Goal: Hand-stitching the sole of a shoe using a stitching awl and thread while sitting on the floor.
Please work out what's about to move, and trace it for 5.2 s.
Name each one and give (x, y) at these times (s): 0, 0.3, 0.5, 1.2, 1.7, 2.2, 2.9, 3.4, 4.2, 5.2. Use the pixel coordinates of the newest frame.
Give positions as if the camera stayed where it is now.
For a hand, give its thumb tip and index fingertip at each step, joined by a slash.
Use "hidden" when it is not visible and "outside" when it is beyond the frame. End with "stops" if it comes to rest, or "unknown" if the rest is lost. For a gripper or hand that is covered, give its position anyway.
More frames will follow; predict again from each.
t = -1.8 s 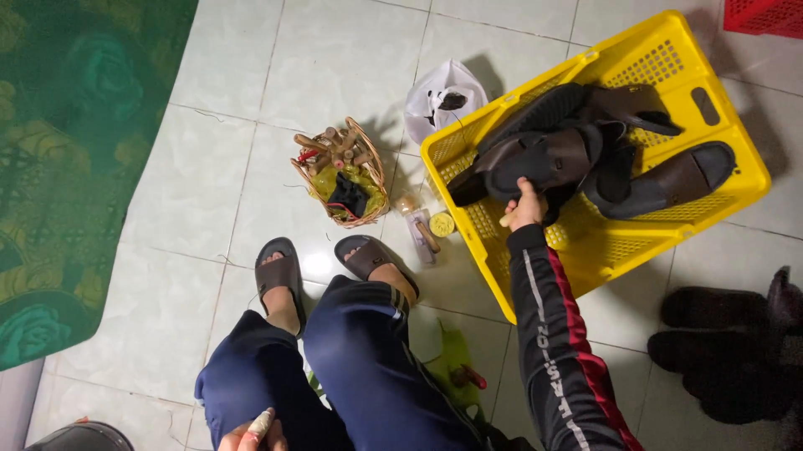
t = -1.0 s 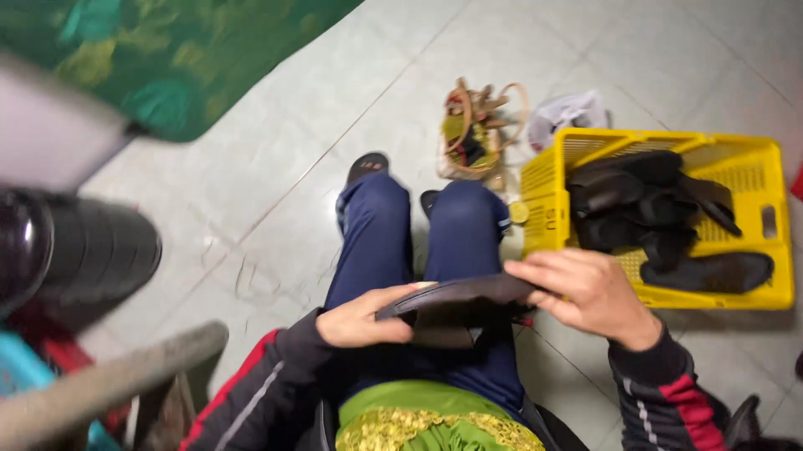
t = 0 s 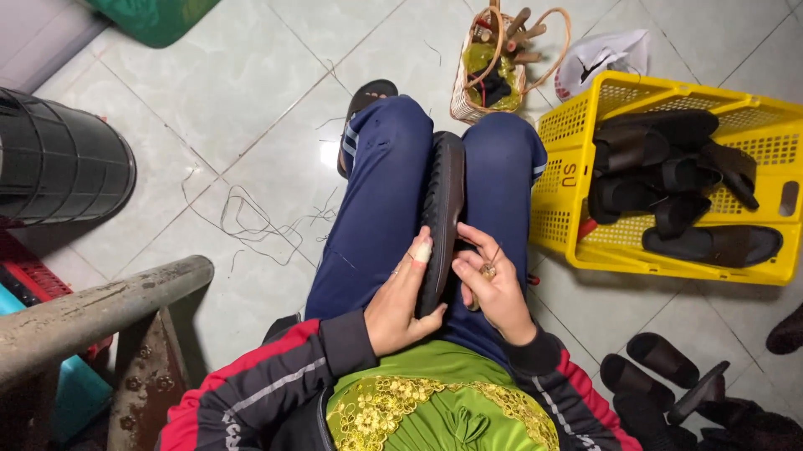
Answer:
wooden-handled stitching awl: (486, 271) (489, 282) (507, 300) (475, 307) (480, 302) (482, 311) (465, 304) (446, 296) (460, 301) (471, 307)
left hand: (444, 305)/(428, 236) (450, 315)/(435, 244) (449, 312)/(436, 236) (444, 311)/(436, 232) (440, 310)/(432, 233) (440, 320)/(431, 241) (423, 297)/(416, 275) (424, 361)/(445, 320) (419, 307)/(426, 268) (164, 183)/(160, 174)
right hand: (460, 263)/(463, 227) (463, 276)/(464, 241) (483, 290)/(493, 252) (465, 316)/(451, 288) (471, 310)/(444, 283) (477, 315)/(451, 287) (459, 315)/(460, 291) (467, 326)/(458, 312) (451, 308)/(453, 289) (767, 262)/(796, 224)

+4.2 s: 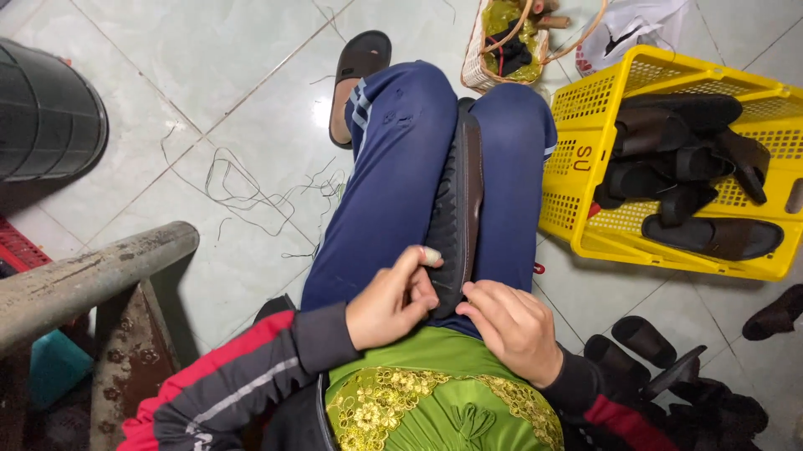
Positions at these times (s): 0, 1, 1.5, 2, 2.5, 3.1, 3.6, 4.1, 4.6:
wooden-handled stitching awl: (474, 301) (485, 307) (491, 311) (486, 296) (502, 312) (475, 310) (475, 313) (494, 317) hidden
thin stitching thread: hidden (497, 291) (427, 286) (427, 286) (427, 286) (436, 297) (445, 307) (440, 305) (470, 321)
left hand: (427, 303)/(438, 261) (135, 148)/(129, 137) (460, 328)/(460, 238) (444, 311)/(443, 229) (445, 314)/(451, 237) (456, 327)/(459, 256) (430, 338)/(450, 337) (432, 311)/(435, 299) (456, 326)/(464, 317)
right hand: (462, 307)/(468, 288) outside (487, 319)/(473, 289) (480, 308)/(454, 279) (498, 317)/(466, 283) (463, 318)/(464, 295) (463, 321)/(470, 296) (495, 328)/(472, 301) (488, 350)/(480, 330)

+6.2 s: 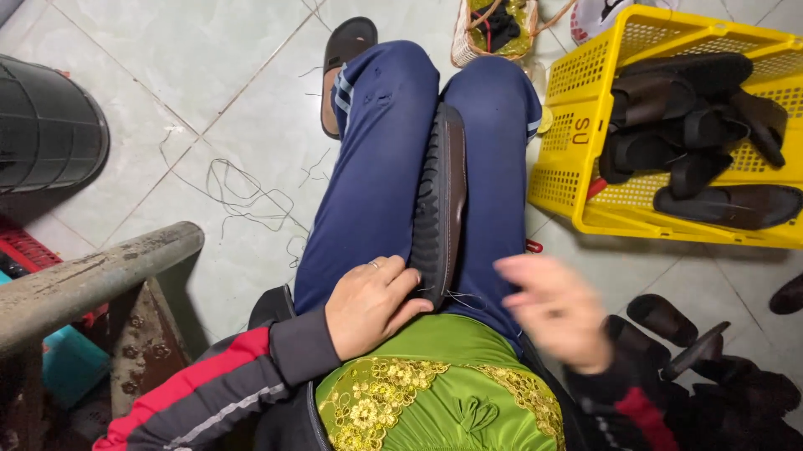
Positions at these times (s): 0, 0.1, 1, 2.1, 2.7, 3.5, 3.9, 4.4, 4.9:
brown slide sandal with black sole: (439, 204) (443, 207) (439, 202) (444, 205) (441, 212) (428, 203) stops
wooden-handled stitching awl: hidden (498, 318) (501, 334) (485, 296) (486, 296) (472, 299) stops
thin stitching thread: (462, 299) (438, 293) (460, 312) hidden hidden hidden hidden hidden (434, 288)
left hand: (430, 302)/(413, 282) (427, 300)/(404, 300) (435, 281)/(448, 306) (441, 312)/(435, 233) (438, 315)/(437, 237) (449, 317)/(450, 240) (446, 316)/(444, 247) (427, 307)/(399, 305) (449, 311)/(435, 277)
right hand: (531, 287)/(558, 284) (480, 319)/(471, 296) (476, 341)/(468, 335) (473, 305)/(453, 278) (487, 311)/(451, 281) (464, 310)/(466, 286) (473, 307)/(459, 281) (471, 300)/(476, 283) (467, 306)/(459, 287)

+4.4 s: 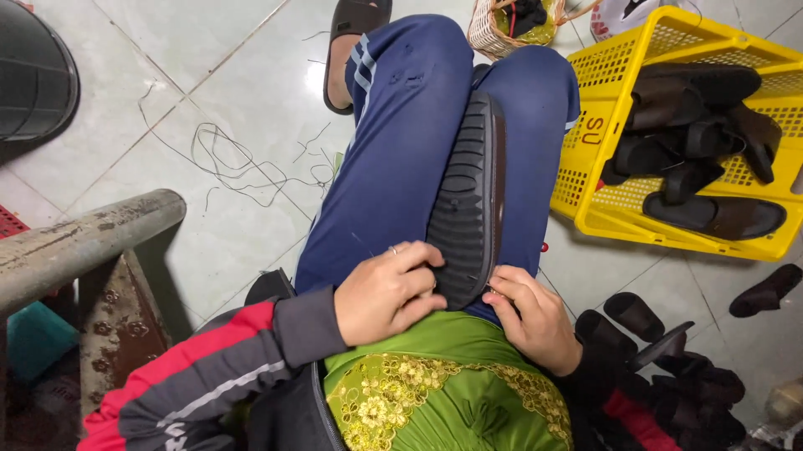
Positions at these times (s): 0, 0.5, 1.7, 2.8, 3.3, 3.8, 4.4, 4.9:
brown slide sandal with black sole: (468, 200) (460, 198) (474, 197) (474, 197) (474, 197) (454, 185) (465, 204) (465, 204)
wooden-handled stitching awl: (493, 291) (490, 292) (498, 288) (499, 323) (496, 330) (502, 328) (509, 326) (527, 291)
thin stitching thread: hidden (451, 281) (441, 271) hidden (388, 279) (425, 291) (472, 306) (410, 230)
left hand: (449, 303)/(417, 299) (463, 306)/(450, 270) (440, 290)/(442, 266) (462, 333)/(464, 323) (481, 349)/(483, 354) (435, 293)/(423, 242) (459, 249)/(458, 273) (404, 197)/(403, 182)
right hand: (484, 296)/(491, 279) (482, 302)/(476, 283) (485, 297)/(476, 275) (467, 327)/(466, 309) (471, 334)/(475, 313) unknown

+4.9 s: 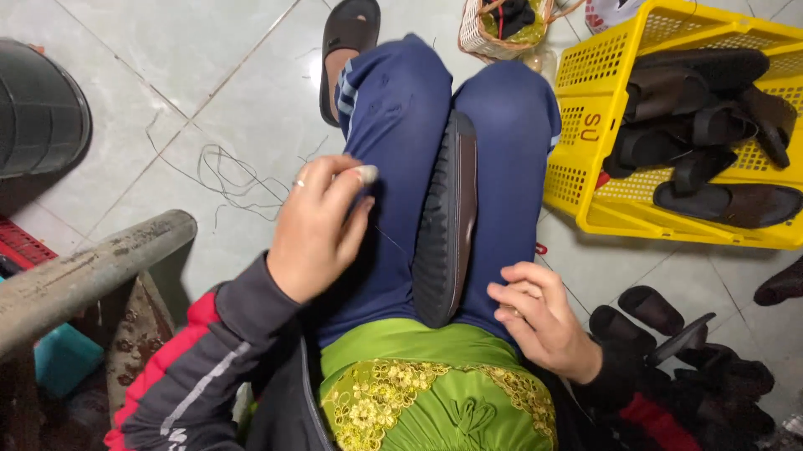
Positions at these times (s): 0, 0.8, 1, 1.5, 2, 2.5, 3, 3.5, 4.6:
wooden-handled stitching awl: (519, 298) (488, 296) (501, 307) (472, 302) (483, 304) (510, 305) (485, 301) (709, 321) hidden
thin stitching thread: (394, 244) hidden hidden hidden (437, 288) (453, 296) (463, 299) (494, 296) (405, 248)
left hand: (383, 214)/(379, 200) (440, 319)/(435, 228) (437, 321)/(436, 233) (446, 326)/(445, 243) (428, 315)/(440, 306) (465, 315)/(452, 284) (441, 316)/(448, 311) (442, 316)/(439, 282) (374, 245)/(391, 182)
right hand: (497, 313)/(492, 289) (483, 309)/(450, 281) (493, 317)/(457, 282) (462, 308)/(464, 293) (468, 308)/(480, 287) (511, 315)/(481, 282) (486, 311)/(481, 293) (739, 308)/(723, 256) (492, 302)/(485, 269)

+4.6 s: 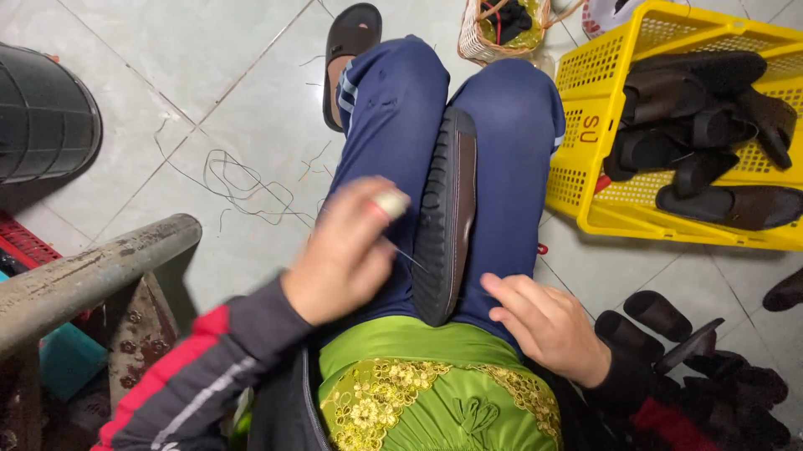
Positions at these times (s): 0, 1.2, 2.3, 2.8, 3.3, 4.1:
wooden-handled stitching awl: hidden (478, 303) (556, 314) (522, 321) (492, 327) (509, 297)
thin stitching thread: (409, 257) hidden (486, 298) (466, 307) (449, 312) (404, 260)
left hand: (378, 254)/(395, 192) (439, 309)/(428, 261) (443, 311)/(451, 294) (449, 318)/(455, 315) (421, 309)/(423, 319) (373, 242)/(388, 181)
right hand: (495, 311)/(488, 278) (471, 311)/(477, 293) (488, 324)/(480, 301) (512, 335)/(505, 328) (476, 333)/(468, 301) (497, 309)/(485, 272)

